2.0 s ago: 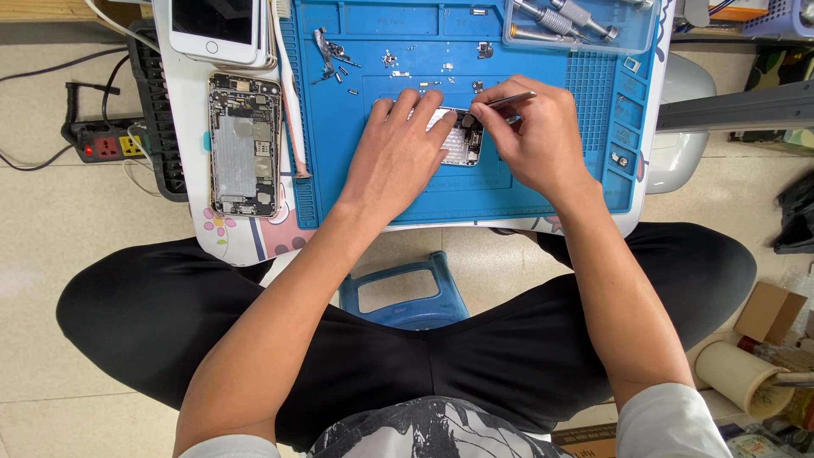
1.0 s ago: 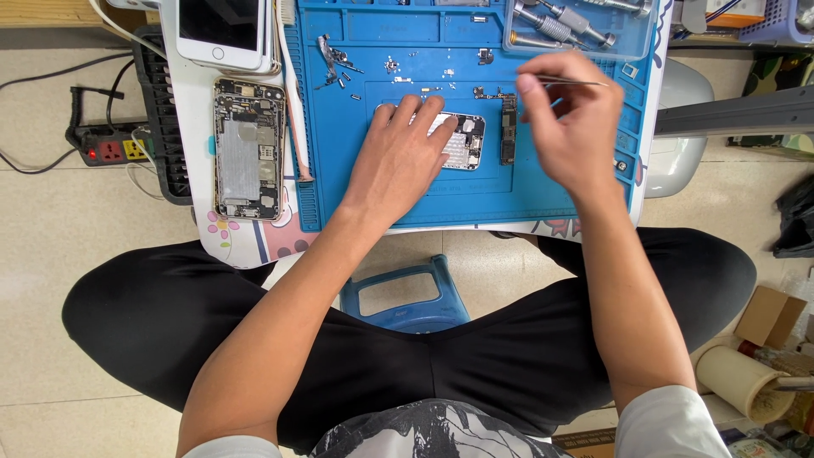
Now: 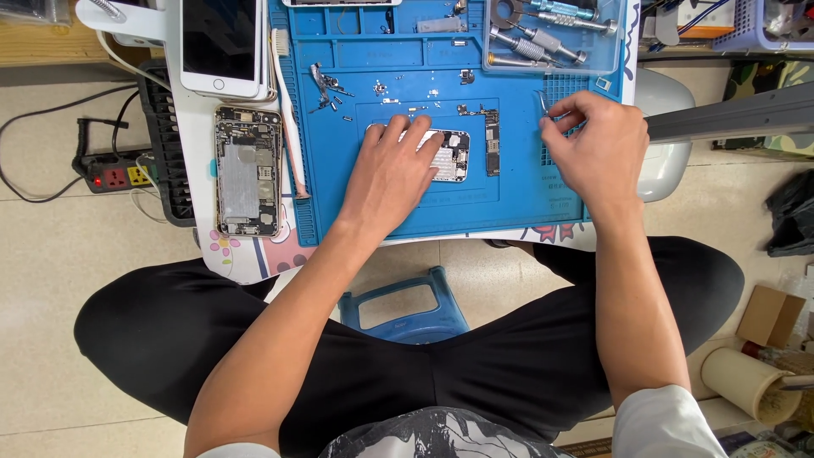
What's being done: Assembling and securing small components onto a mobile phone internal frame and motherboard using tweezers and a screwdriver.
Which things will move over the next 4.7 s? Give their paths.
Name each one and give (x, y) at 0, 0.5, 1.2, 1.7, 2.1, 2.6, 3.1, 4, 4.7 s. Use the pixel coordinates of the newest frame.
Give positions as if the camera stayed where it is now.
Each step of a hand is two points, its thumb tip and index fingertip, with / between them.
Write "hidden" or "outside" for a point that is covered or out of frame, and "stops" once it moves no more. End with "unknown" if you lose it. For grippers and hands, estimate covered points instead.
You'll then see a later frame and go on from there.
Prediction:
curved metal tweezers: (549, 125) (519, 136) stops
silver precision screwdriver: (549, 42) (549, 42) (543, 38) (574, 36) (501, 111) (484, 99) (480, 99) (465, 115) (448, 114)
left hand: (432, 167)/(437, 140) (439, 181)/(439, 141) stops
right hand: (551, 118)/(552, 112) (519, 132)/(520, 120) (549, 38)/(554, 30) (562, 41)/(569, 26) (484, 116)/(489, 113) (465, 108)/(462, 110) (460, 109)/(460, 114) (442, 104)/(453, 96) (441, 99)/(445, 102)

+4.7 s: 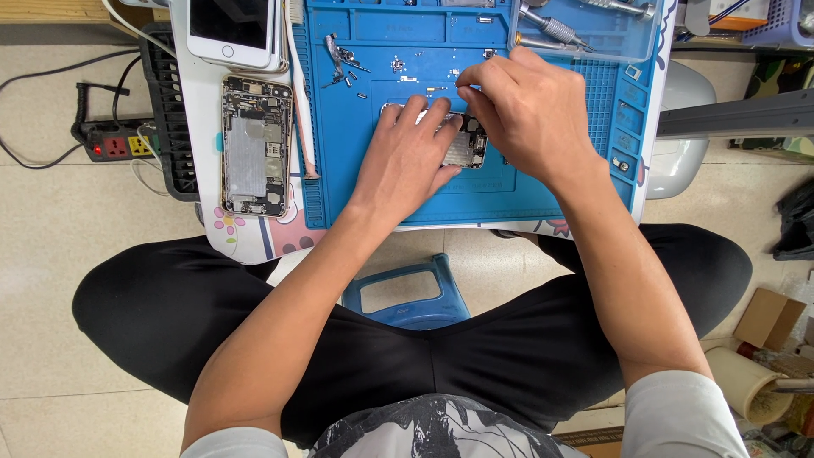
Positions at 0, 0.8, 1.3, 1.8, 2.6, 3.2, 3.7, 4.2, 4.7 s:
curved metal tweezers: (542, 126) (542, 126) (542, 126) (542, 126) (542, 126) (542, 126) (542, 126) (544, 128) (569, 125)
silver precision screwdriver: (474, 97) hidden hidden hidden (567, 38) (591, 13) (584, 12) (585, 23) (585, 23)
left hand: (458, 168)/(456, 116) (458, 168)/(454, 117) (458, 167)/(455, 117) (457, 168)/(455, 118) (458, 170)/(448, 130) (456, 167)/(460, 121) (458, 168)/(460, 124) (457, 169)/(466, 119) (457, 168)/(482, 131)
right hand: (467, 79)/(471, 83) (468, 85)/(464, 85) (479, 80)/(470, 76) (473, 80)/(466, 69) (563, 28)/(553, 15) (597, 17)/(594, 3) (603, 25)/(600, 9) (543, 106)/(557, 114) (576, 107)/(578, 107)

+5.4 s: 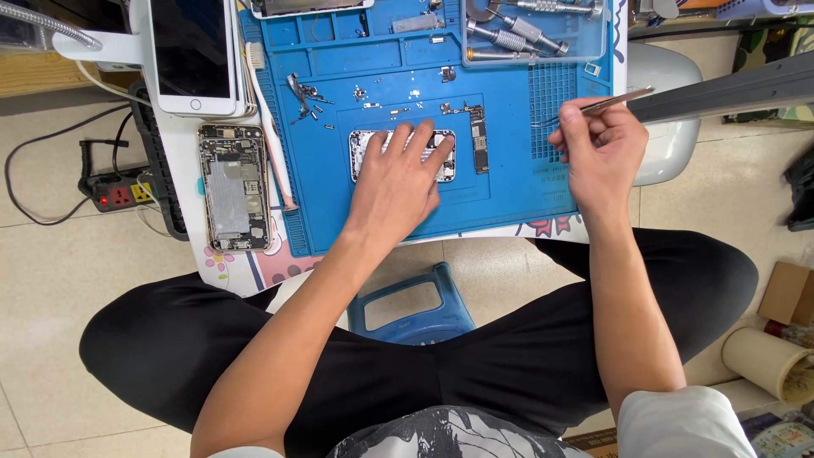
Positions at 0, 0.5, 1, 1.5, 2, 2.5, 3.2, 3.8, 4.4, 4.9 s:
curved metal tweezers: (598, 106) (565, 123) (561, 123) (519, 152) (515, 148) (517, 148) (513, 185) (512, 186) (524, 142) (492, 134)
left hand: (428, 185)/(447, 147) (430, 184)/(442, 148) (429, 183)/(439, 148) (449, 153)/(449, 152) (444, 152)/(438, 156) (448, 159)/(444, 161) (442, 152)/(445, 155) (442, 155)/(447, 154) (434, 154)/(437, 150) (445, 180)/(446, 145)
right hand: (567, 106)/(563, 108) (546, 113)/(543, 119) (543, 113)/(540, 119) (487, 147)/(482, 163) (481, 144)/(477, 161) (483, 143)/(479, 157) (474, 165)/(471, 169) (471, 165)/(470, 173) (496, 134)/(493, 135) (476, 128)/(475, 134)

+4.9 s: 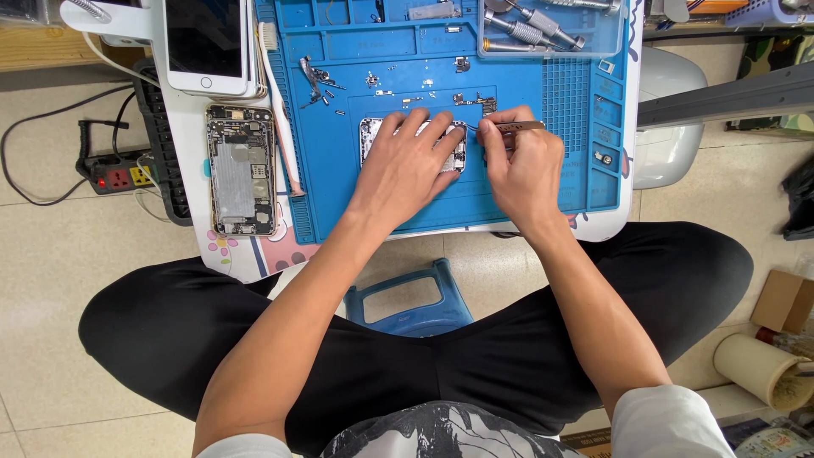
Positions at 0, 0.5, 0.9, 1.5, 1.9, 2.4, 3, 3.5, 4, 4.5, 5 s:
curved metal tweezers: (506, 126) (504, 124) (505, 123) (507, 123) (504, 125) (503, 125) (503, 126) (502, 126) (584, 112) (542, 115) (526, 123)
right hand: (489, 120)/(487, 126) (485, 119)/(484, 125) (485, 119)/(485, 124) (487, 117)/(486, 122) (485, 118)/(485, 124) (484, 118)/(483, 123) (484, 120)/(481, 125) (484, 119)/(483, 125) (563, 91)/(563, 81) (541, 127)/(534, 109) (525, 118)/(531, 105)

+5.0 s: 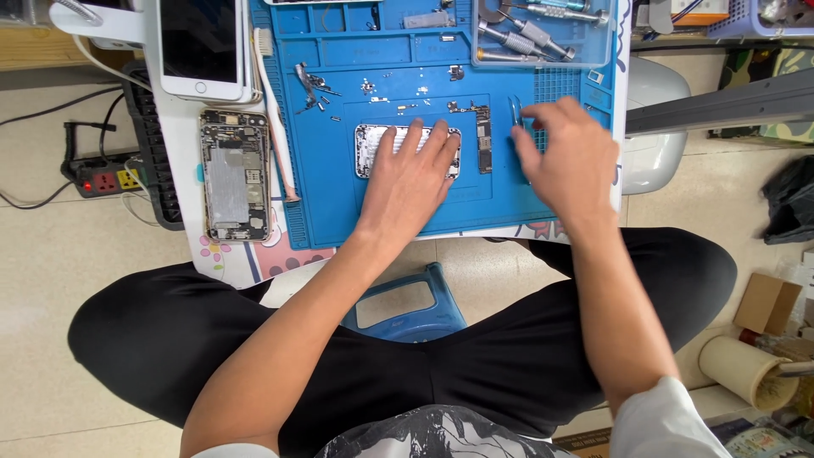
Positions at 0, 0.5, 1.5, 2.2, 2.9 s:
silver precision screwdriver: (535, 34) (535, 32) (503, 109) (493, 102) (492, 102)
right hand: (519, 126)/(524, 114) (537, 41)/(549, 27) (482, 125)/(491, 110) (473, 114)/(474, 112) (472, 113)/(473, 114)

